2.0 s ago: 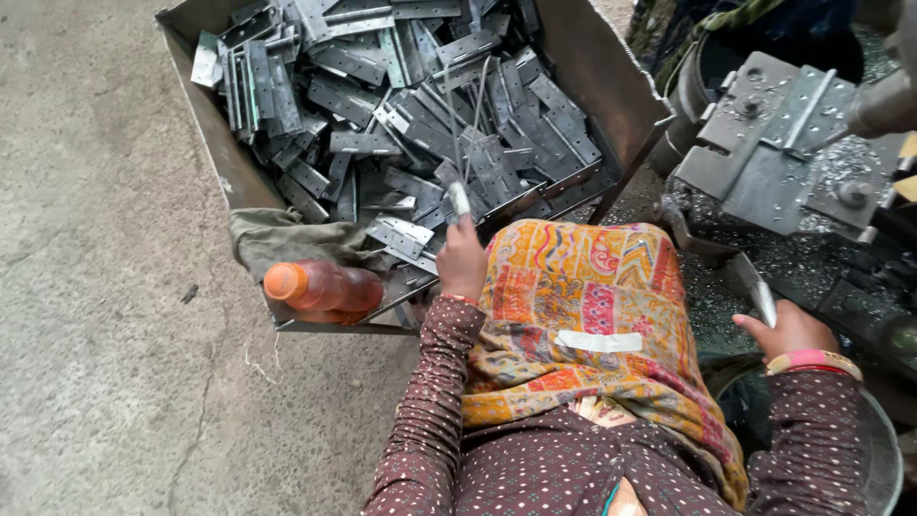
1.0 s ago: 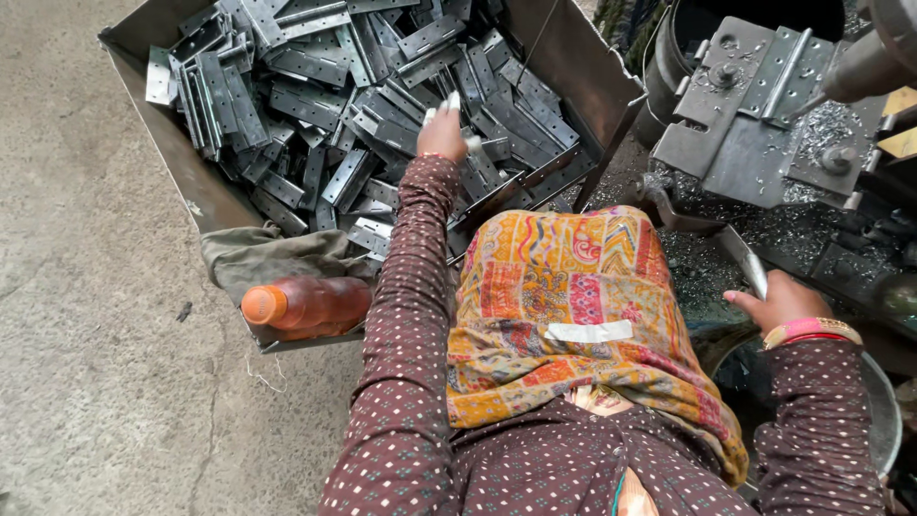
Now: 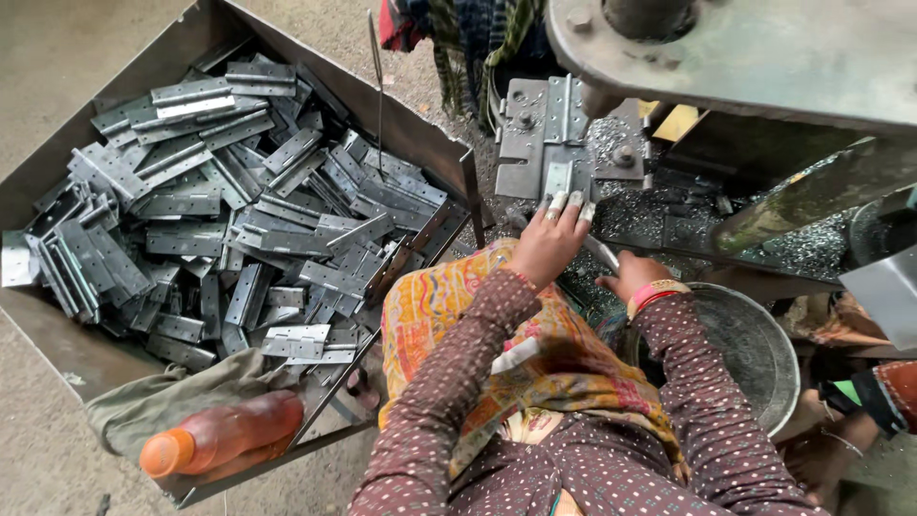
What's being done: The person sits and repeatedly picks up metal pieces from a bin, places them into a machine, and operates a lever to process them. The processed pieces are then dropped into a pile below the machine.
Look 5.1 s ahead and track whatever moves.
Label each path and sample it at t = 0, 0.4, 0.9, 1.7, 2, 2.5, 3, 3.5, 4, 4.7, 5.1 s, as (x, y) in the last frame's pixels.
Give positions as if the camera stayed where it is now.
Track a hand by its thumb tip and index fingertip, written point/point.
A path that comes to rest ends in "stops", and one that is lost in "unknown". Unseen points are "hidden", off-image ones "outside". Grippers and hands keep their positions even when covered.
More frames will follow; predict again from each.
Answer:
metal machine lever: (600, 254) (605, 258) (599, 277) (601, 264) (595, 272) (594, 273) (592, 282) (608, 267) (608, 267) (594, 276) (589, 280)
steel hinge: (567, 183) (569, 165) (571, 158) (567, 142) (566, 143) (568, 125) (568, 123) (587, 210) (540, 176) (568, 153) (565, 157)
left hand: (580, 225)/(588, 203) (565, 206)/(561, 196) (568, 203)/(559, 200) (563, 190)/(557, 183) (565, 191)/(557, 180) (572, 173)/(560, 177) (557, 167)/(554, 177) (572, 228)/(574, 221) (559, 199)/(533, 170) (563, 202)/(556, 190) (562, 203)/(555, 193)
right hand: (600, 283)/(624, 269) (597, 289)/(622, 272) (600, 301)/(618, 295) (602, 296)/(623, 291) (595, 299)/(619, 292) (595, 298)/(616, 290) (595, 304)/(615, 300) (633, 247)/(653, 238) (629, 248)/(648, 240) (592, 303)/(614, 287) (590, 299)/(608, 289)

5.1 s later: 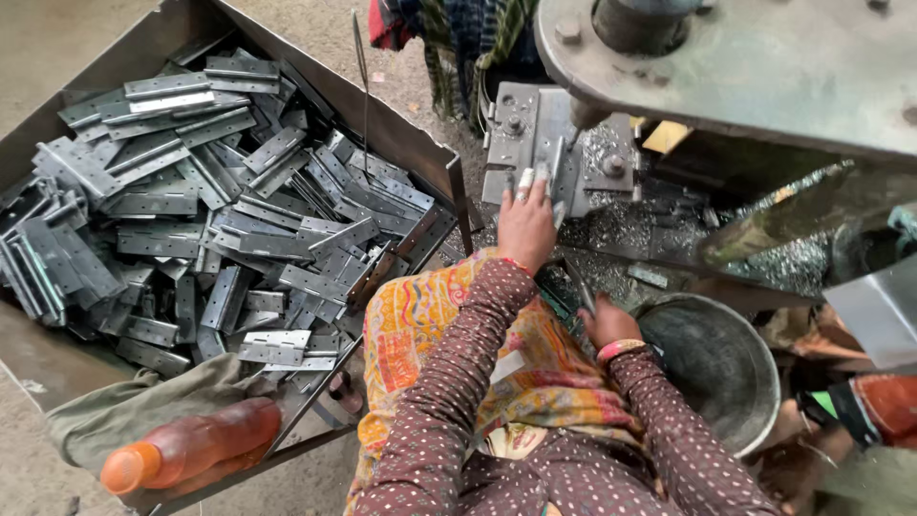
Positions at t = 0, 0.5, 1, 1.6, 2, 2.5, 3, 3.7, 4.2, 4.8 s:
metal machine lever: (580, 288) (582, 294) (580, 295) (602, 290) (597, 266) (596, 264) (595, 273) (592, 295) (582, 298) (586, 283)
steel hinge: (557, 163) (558, 153) (556, 138) (565, 107) (564, 114) (564, 114) (564, 114) (564, 114) (559, 111) (560, 93)
steel hinge: hidden hidden hidden hidden (368, 258) (353, 229) (537, 189) (567, 177) (559, 174) (559, 151)
left hand: (553, 211)/(547, 201) (555, 195)/(549, 184) (557, 194)/(551, 188) (562, 186)/(559, 187) (368, 270)/(363, 260) (335, 250)/(339, 240) (557, 216)/(542, 183) (565, 206)/(559, 187) (563, 213)/(553, 205) (562, 201)/(549, 188)
right hand: (581, 307)/(600, 297) (582, 315)/(602, 309) (580, 313)/(599, 308) (595, 310)/(616, 306) (596, 295)/(623, 285) (596, 295)/(623, 287) (592, 301)/(620, 293) (587, 319)/(609, 315) stops

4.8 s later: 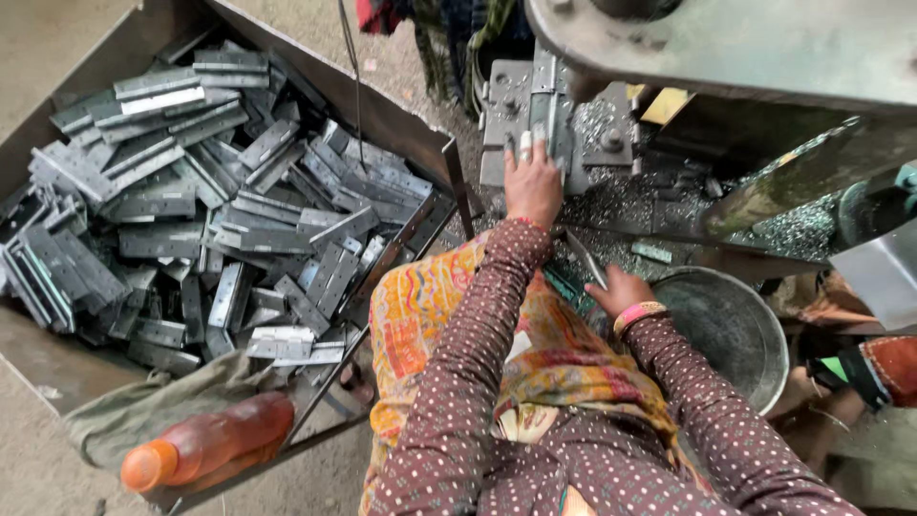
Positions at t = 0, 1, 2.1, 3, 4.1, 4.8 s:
steel hinge: (552, 128) (551, 121) (550, 99) (513, 177) (550, 126) (555, 115)
left hand: (557, 178)/(544, 167) (557, 175)/(553, 172) (552, 152)/(542, 160) (561, 182)/(551, 155) (555, 167)/(544, 159) (561, 171)/(551, 167)
right hand: (585, 293)/(607, 287) (583, 298)/(603, 287) (579, 294)/(595, 285) (612, 237)/(637, 229) (592, 278)/(613, 269) (584, 296)/(602, 288)

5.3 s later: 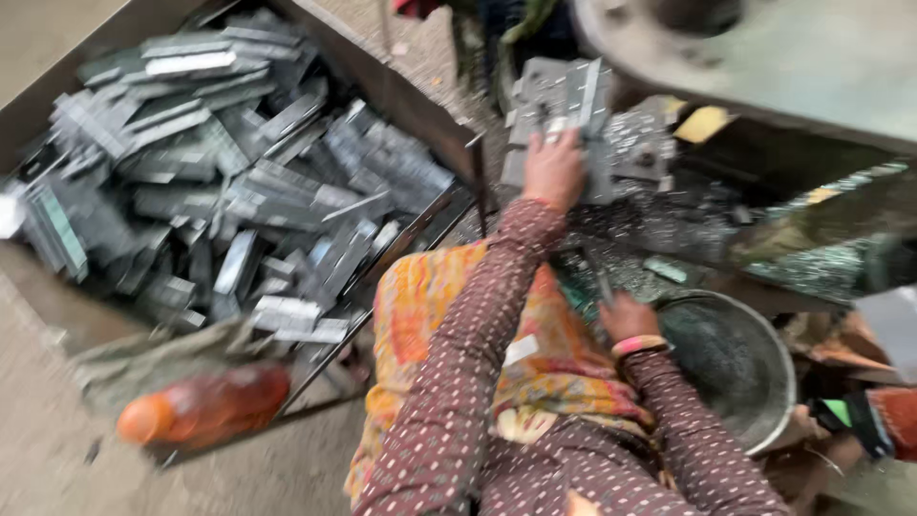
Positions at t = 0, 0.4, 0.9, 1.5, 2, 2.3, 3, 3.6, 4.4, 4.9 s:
metal machine lever: (600, 281) (608, 252) (609, 263) (605, 268) (596, 282) (606, 255) (596, 277) (590, 279) (611, 267) (611, 267)
steel hinge: (587, 97) (585, 104) (585, 104) (585, 104) (590, 87) (592, 78) hidden hidden hidden hidden
steel hinge: hidden hidden (441, 142) (576, 189) (579, 155) (584, 144) (587, 124) (583, 102) (589, 177) (551, 161)
left hand: (582, 161)/(580, 160) (449, 192)/(435, 175) (427, 166)/(422, 159) (585, 231)/(572, 216) (579, 204)/(570, 194) (581, 189)/(573, 177) (579, 173)/(575, 171) (577, 158)/(570, 161) (590, 207)/(591, 200) (571, 207)/(561, 188)
right hand: (597, 301)/(616, 298) (606, 287)/(634, 280) (605, 290)/(632, 285) (598, 297)/(624, 287) (595, 306)/(613, 302) (605, 292)/(629, 287) (594, 304)/(615, 301) (591, 304)/(610, 301) (635, 249)/(660, 242) (629, 250)/(650, 248)

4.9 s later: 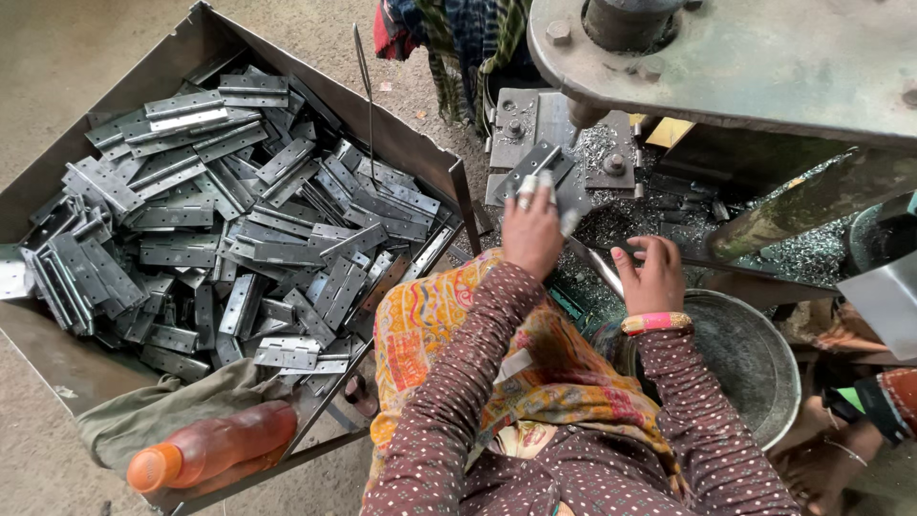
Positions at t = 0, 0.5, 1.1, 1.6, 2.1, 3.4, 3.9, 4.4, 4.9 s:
steel hinge: (533, 173) (560, 180) (555, 162) (557, 156) (557, 137) (560, 115) stops
steel hinge: hidden hidden hidden hidden hidden (344, 271) (327, 279) (323, 272) (493, 185)
left hand: (555, 215)/(544, 197) (557, 223)/(550, 207) (559, 203)/(548, 197) (562, 196)/(553, 193) (559, 189)/(553, 191) (339, 287)/(339, 276) (334, 300)/(328, 285) (307, 288)/(299, 274) (473, 200)/(463, 176)
right hand: (614, 250)/(635, 246) (608, 253)/(627, 250) (596, 300)/(618, 285) (594, 306)/(615, 295) (591, 304)/(617, 296) (603, 291)/(631, 282) (605, 285)/(636, 278) (610, 285)/(640, 278) (598, 298)/(624, 288)

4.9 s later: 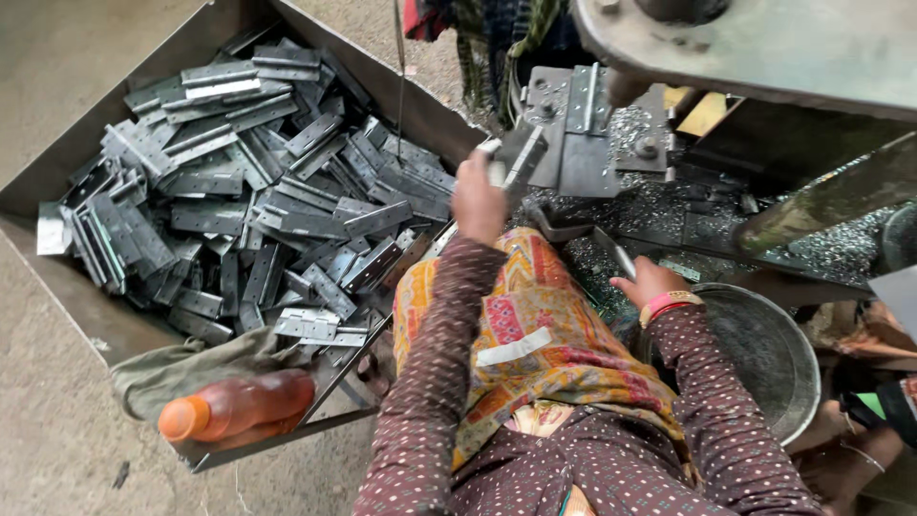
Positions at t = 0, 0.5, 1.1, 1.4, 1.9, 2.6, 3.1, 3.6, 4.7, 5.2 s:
metal machine lever: (618, 255) (616, 253) (616, 245) (608, 269) (604, 280) (615, 254) stops
steel hinge: (590, 99) (590, 99) (592, 76) hidden hidden hidden hidden hidden hidden hidden
steel hinge: (519, 158) (586, 160) (589, 137) (586, 128) (585, 123) (586, 108) (592, 175) (573, 176) (588, 153) (589, 134)
left hand: (498, 171)/(490, 149) (590, 200)/(575, 190) (582, 179)/(574, 165) (579, 181)/(573, 179) (582, 184)/(578, 179) (587, 162)/(575, 169) (597, 185)/(592, 178) (572, 208)/(555, 194) (585, 197)/(579, 189) (584, 175)/(577, 178)
right hand: (612, 281)/(640, 273) (609, 277)/(640, 268) (615, 282)/(640, 276) (603, 300)/(623, 297) (598, 303)/(617, 301) (616, 268)/(642, 263) (640, 235)/(673, 224) (633, 241)/(660, 232) (610, 289)/(634, 278) (618, 288)/(640, 283)

